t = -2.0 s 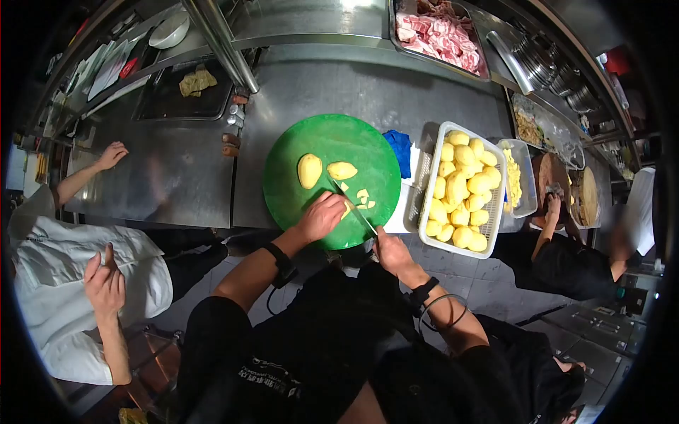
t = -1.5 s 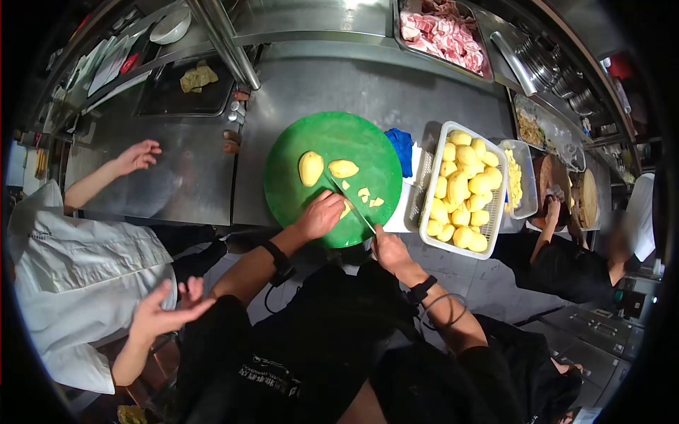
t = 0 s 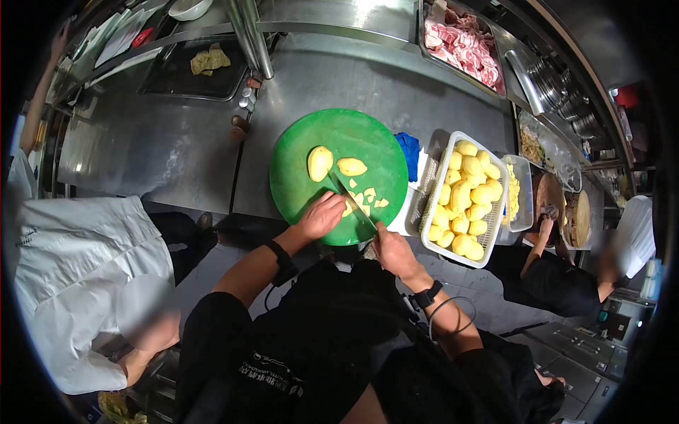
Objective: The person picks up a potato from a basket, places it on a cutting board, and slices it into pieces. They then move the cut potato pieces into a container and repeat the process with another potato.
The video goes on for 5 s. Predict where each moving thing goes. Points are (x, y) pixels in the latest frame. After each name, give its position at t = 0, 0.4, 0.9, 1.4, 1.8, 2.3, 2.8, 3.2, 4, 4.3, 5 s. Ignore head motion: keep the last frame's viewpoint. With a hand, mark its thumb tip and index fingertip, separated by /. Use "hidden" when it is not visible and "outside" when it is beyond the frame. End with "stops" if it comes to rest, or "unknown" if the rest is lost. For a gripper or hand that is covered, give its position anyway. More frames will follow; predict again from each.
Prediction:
steel cleaver: (354, 204) (351, 201) (350, 201) (347, 200) (349, 206) (346, 202) (346, 198) (358, 204) (403, 207) (351, 231) (368, 180)
oval peeled potato slice: (351, 166) (351, 166) (351, 166) (351, 166) (351, 166) (351, 166) (351, 166) (351, 166) (358, 167) (340, 158) (340, 180)
large peeled potato half: (319, 163) (319, 163) (319, 163) (319, 163) (319, 163) (319, 163) (319, 163) (319, 163) (319, 163) (310, 153) (314, 158)
pile of cut potato pieces: (368, 198) (368, 198) (368, 198) (368, 198) (368, 198) (368, 198) (368, 198) (349, 197) (357, 198) (357, 198) (376, 167)
left hand: (341, 213)/(344, 210) (339, 215)/(342, 211) (340, 216)/(343, 212) (338, 217)/(340, 213) (338, 217)/(340, 213) (337, 217)/(339, 213) (337, 216)/(340, 212) (323, 205)/(325, 194) (356, 176)/(365, 162) (337, 165)/(344, 152) (342, 187)/(343, 169)
right hand: (373, 240)/(378, 230) (369, 238)/(374, 226) (367, 238)/(372, 228) (364, 238)/(368, 227) (373, 244)/(376, 233) (369, 240)/(372, 229) (368, 232)/(371, 224) (389, 235)/(393, 222) (428, 254)/(431, 247) (382, 262)/(384, 258) (387, 212)/(389, 210)

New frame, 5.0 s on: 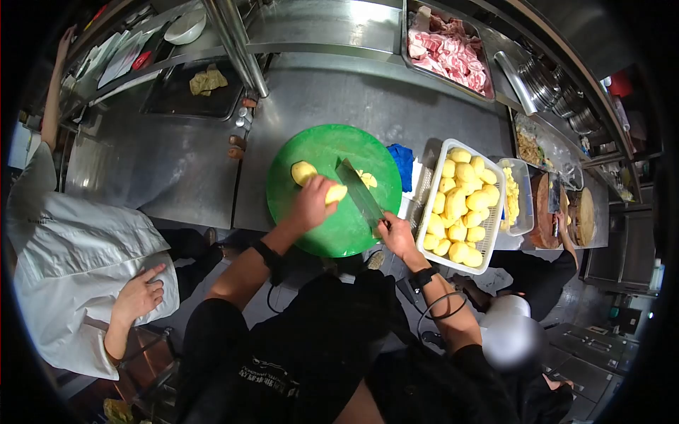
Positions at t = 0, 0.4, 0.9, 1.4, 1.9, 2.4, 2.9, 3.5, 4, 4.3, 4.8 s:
steel cleaver: (360, 193) (352, 211) (349, 210) (350, 212) (351, 212) (348, 215) (347, 213) (342, 211) (351, 207) (347, 204) (346, 204)
oval peeled potato slice: (333, 194) (329, 213) (332, 214) (336, 213) (336, 214) (336, 214) (336, 214) (336, 216) (336, 207) stops
left hand: (334, 201)/(334, 184) (330, 221)/(326, 204) (333, 225)/(329, 209) (334, 222)/(337, 217) (334, 222)/(336, 217) (334, 223)/(336, 217) (333, 223)/(334, 219) (333, 224)/(334, 219) (337, 219)/(335, 209) (335, 214)/(335, 210) (335, 214)/(337, 210)
right hand: (380, 223)/(382, 221) (372, 251)/(375, 239) (368, 250)/(372, 241) (371, 249)/(374, 240) (374, 247)/(377, 235) (372, 248)/(375, 236) (373, 248)/(376, 237) (365, 247)/(367, 237) (372, 240)/(374, 232) stops

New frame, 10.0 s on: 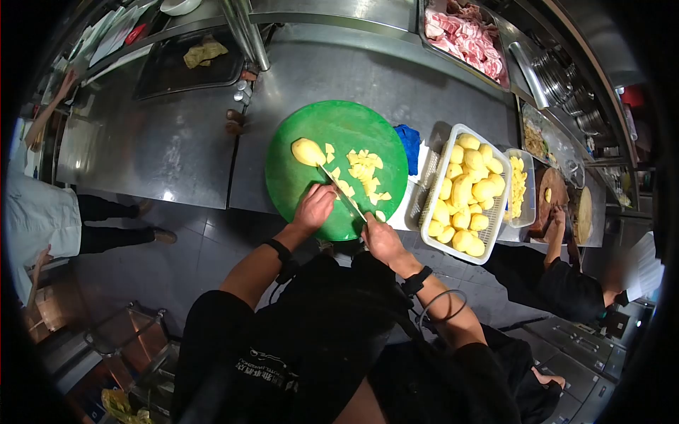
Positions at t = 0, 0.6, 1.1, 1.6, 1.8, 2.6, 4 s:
steel cleaver: (343, 192) (344, 196) (357, 186) (379, 195) (392, 194) (406, 226) (396, 189)
left hand: (332, 200)/(335, 196) (333, 202)/(334, 197) (326, 200)/(324, 187) (376, 218)/(383, 180) (369, 208)/(376, 172) (362, 176)/(355, 149) (365, 184)/(367, 157)
right hand: (364, 229)/(367, 220) (366, 232)/(369, 222) (391, 220)/(395, 202) (401, 217)/(405, 202) (420, 222)/(424, 207) (406, 257)/(404, 266) (395, 218)/(394, 227)

